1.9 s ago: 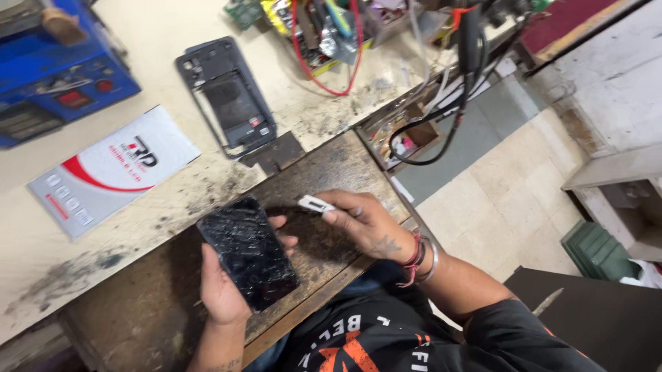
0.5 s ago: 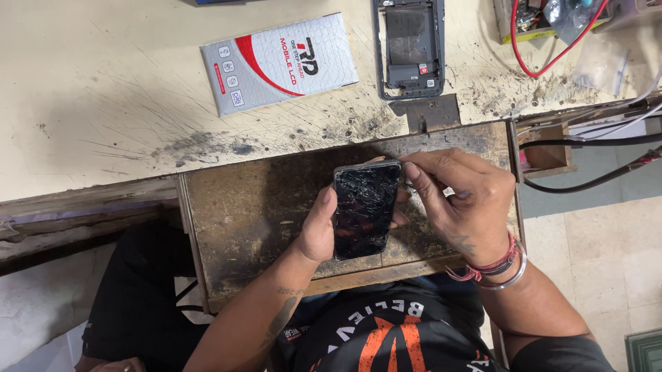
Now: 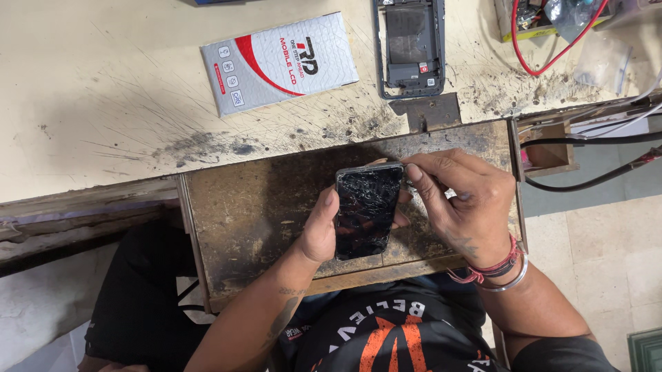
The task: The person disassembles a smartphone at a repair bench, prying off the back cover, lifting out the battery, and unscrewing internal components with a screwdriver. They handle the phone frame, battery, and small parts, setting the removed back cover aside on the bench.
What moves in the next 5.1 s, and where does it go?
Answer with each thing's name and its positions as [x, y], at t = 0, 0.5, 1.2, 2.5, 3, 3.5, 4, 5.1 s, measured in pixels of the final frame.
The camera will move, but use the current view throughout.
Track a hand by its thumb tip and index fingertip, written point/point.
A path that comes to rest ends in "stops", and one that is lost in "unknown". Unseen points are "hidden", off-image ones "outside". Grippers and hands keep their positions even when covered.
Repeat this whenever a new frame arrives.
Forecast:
black smartphone with cracked screen: [367, 211] [370, 215] [376, 225] [418, 249] [431, 265] [435, 266] [443, 277] [452, 281]
left hand: [329, 189]/[384, 163] [335, 201]/[386, 169] [349, 207]/[383, 193] [412, 269]/[416, 260] [432, 268]/[437, 269] [436, 272]/[439, 277] stops
right hand: [411, 165]/[410, 158] [418, 173]/[416, 164] [426, 189]/[422, 179] [456, 246]/[445, 239] [453, 268]/[456, 259] [455, 275]/[458, 264] [453, 280]/[458, 267] [460, 279]/[470, 278]

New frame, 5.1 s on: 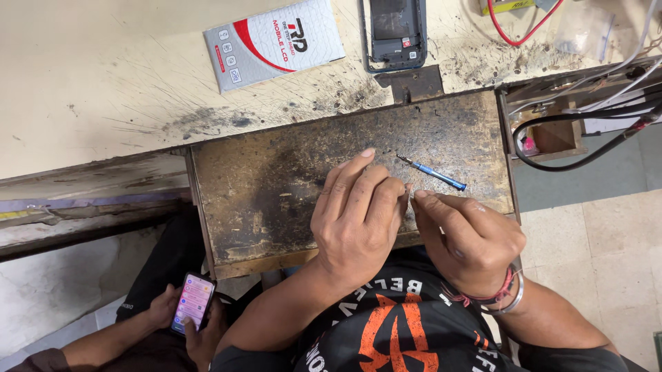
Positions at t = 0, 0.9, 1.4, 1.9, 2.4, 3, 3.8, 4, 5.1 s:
black smartphone with cracked screen: [403, 192] [390, 197] [390, 199] [400, 205] [397, 203] [396, 200] [399, 199] [398, 198] [389, 202]
left hand: [393, 184]/[393, 184] [393, 196]/[387, 199] [393, 203]/[386, 202] [400, 209]/[394, 194] [401, 210]/[390, 198] [406, 196]/[393, 198] [410, 197]/[399, 198] [409, 199]/[397, 201] [411, 204]/[394, 207]
right hand: [419, 200]/[423, 194] [413, 209]/[416, 199] [409, 215]/[413, 202] [416, 208]/[416, 200] [406, 211]/[409, 200] [414, 214]/[413, 204] [414, 217]/[412, 203] [409, 217]/[411, 206] [406, 210]/[406, 201]

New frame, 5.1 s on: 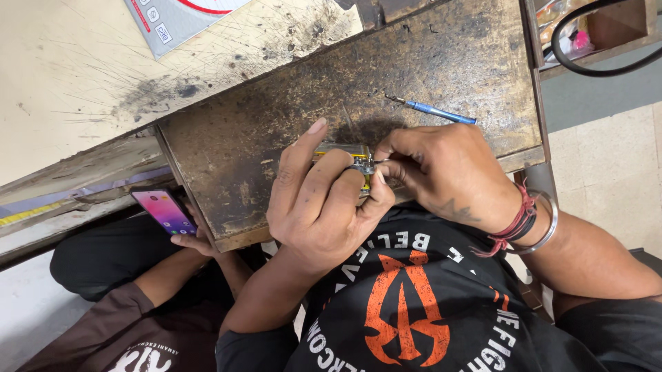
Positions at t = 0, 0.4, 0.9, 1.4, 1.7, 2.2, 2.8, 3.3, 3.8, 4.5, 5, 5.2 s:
black smartphone with cracked screen: [354, 163] [352, 161] [353, 158] [347, 164] [348, 170] [344, 168] [338, 175] [318, 170] [309, 168] [304, 178] stops
white-handled blade tool: hidden hidden hidden hidden hidden hidden [399, 155] [388, 156] [384, 156] [379, 155] stops
left hand: [373, 166]/[352, 173] [373, 165]/[351, 176] [371, 164]/[351, 174] [359, 168]/[337, 177] [357, 168]/[336, 173] [353, 174]/[337, 172] [362, 175]/[328, 172] [368, 164]/[285, 160] [365, 171]/[280, 166] [348, 172]/[270, 177] [345, 179]/[272, 178] [346, 182]/[270, 178]
right hand: [383, 167]/[384, 155] [396, 172]/[387, 155] [385, 172]/[382, 155] [387, 147]/[389, 136] [390, 150]/[386, 131] [383, 136]/[388, 130] [377, 181]/[369, 143] [334, 170]/[315, 137] [323, 167]/[294, 139] stops

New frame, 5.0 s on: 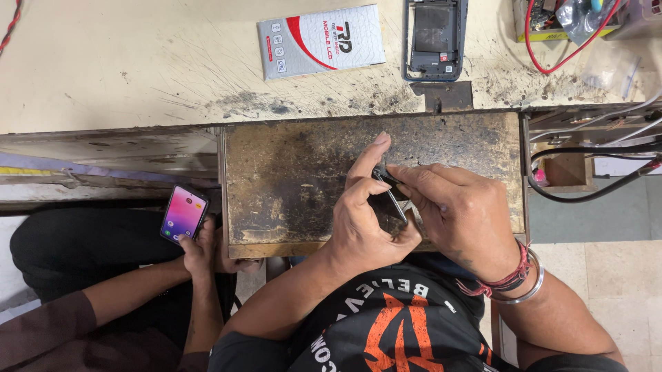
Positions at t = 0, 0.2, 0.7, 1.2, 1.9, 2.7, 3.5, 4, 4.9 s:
black smartphone with cracked screen: [389, 197] [388, 199] [396, 186] [409, 181] [399, 159] [404, 177] [405, 182] [402, 186] [403, 179]
left hand: [412, 207]/[380, 184] [412, 209]/[380, 183] [417, 216]/[383, 148] [385, 180]/[423, 163] [376, 166]/[416, 154] [375, 178]/[416, 158] [383, 192]/[419, 171] [382, 194]/[417, 172] [386, 207]/[412, 154]
right hand: [406, 190]/[394, 169] [408, 191]/[395, 167] [418, 184]/[405, 162] [424, 181]/[412, 164] [403, 183]/[411, 157] [384, 191]/[407, 168] [381, 206]/[404, 190] [380, 206]/[404, 193] [386, 204]/[408, 189]

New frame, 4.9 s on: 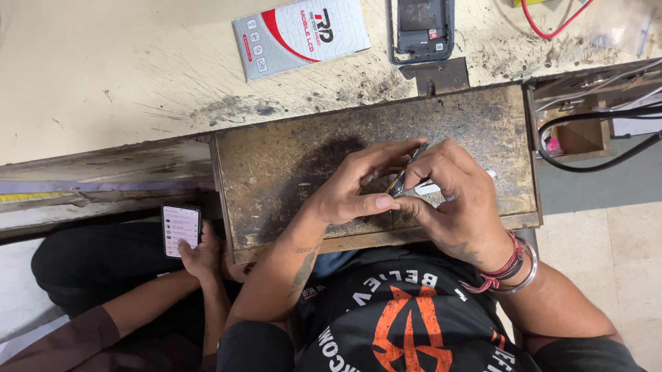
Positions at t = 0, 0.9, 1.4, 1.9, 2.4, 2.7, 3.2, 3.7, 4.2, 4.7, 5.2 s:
black smartphone with cracked screen: [407, 172] [406, 178] [406, 176] [408, 177] [395, 177] [396, 179] [395, 187] [392, 191] [390, 190] [382, 201] [381, 204]
left hand: [391, 203]/[415, 142] [393, 211]/[414, 148] [392, 208]/[413, 145] [392, 205]/[418, 144] [379, 208]/[409, 150] [377, 208]/[408, 152] [378, 218]/[406, 156] [378, 225]/[403, 159] [377, 227]/[400, 157] [379, 237]/[397, 169] [381, 241]/[393, 173]
right hand: [391, 200]/[413, 182] [397, 209]/[413, 193] [394, 209]/[412, 189] [398, 209]/[410, 186] [384, 208]/[393, 194] [386, 212]/[391, 198] [388, 218]/[393, 208] [390, 222]/[390, 212] [390, 222]/[391, 214] [388, 230]/[390, 218] [389, 234]/[392, 221]

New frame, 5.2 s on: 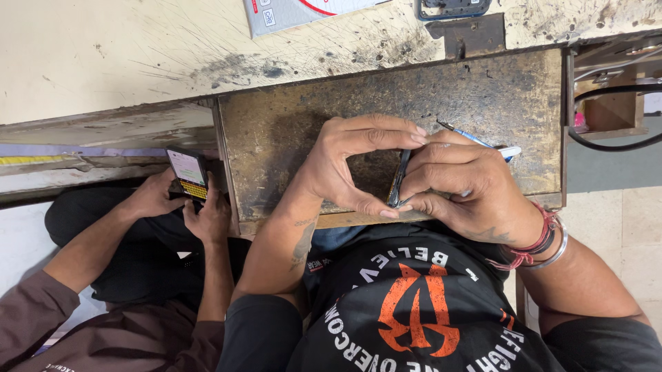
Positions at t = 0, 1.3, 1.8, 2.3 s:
black smartphone with cracked screen: [399, 178] [403, 185] [407, 190] [404, 194]
left hand: [396, 217]/[415, 144] [404, 225]/[420, 153] [411, 227]/[425, 155] [410, 222]/[421, 162]
right hand: [406, 211]/[410, 197] [416, 216]/[417, 205] [419, 217]/[424, 207] [417, 222]/[421, 214]

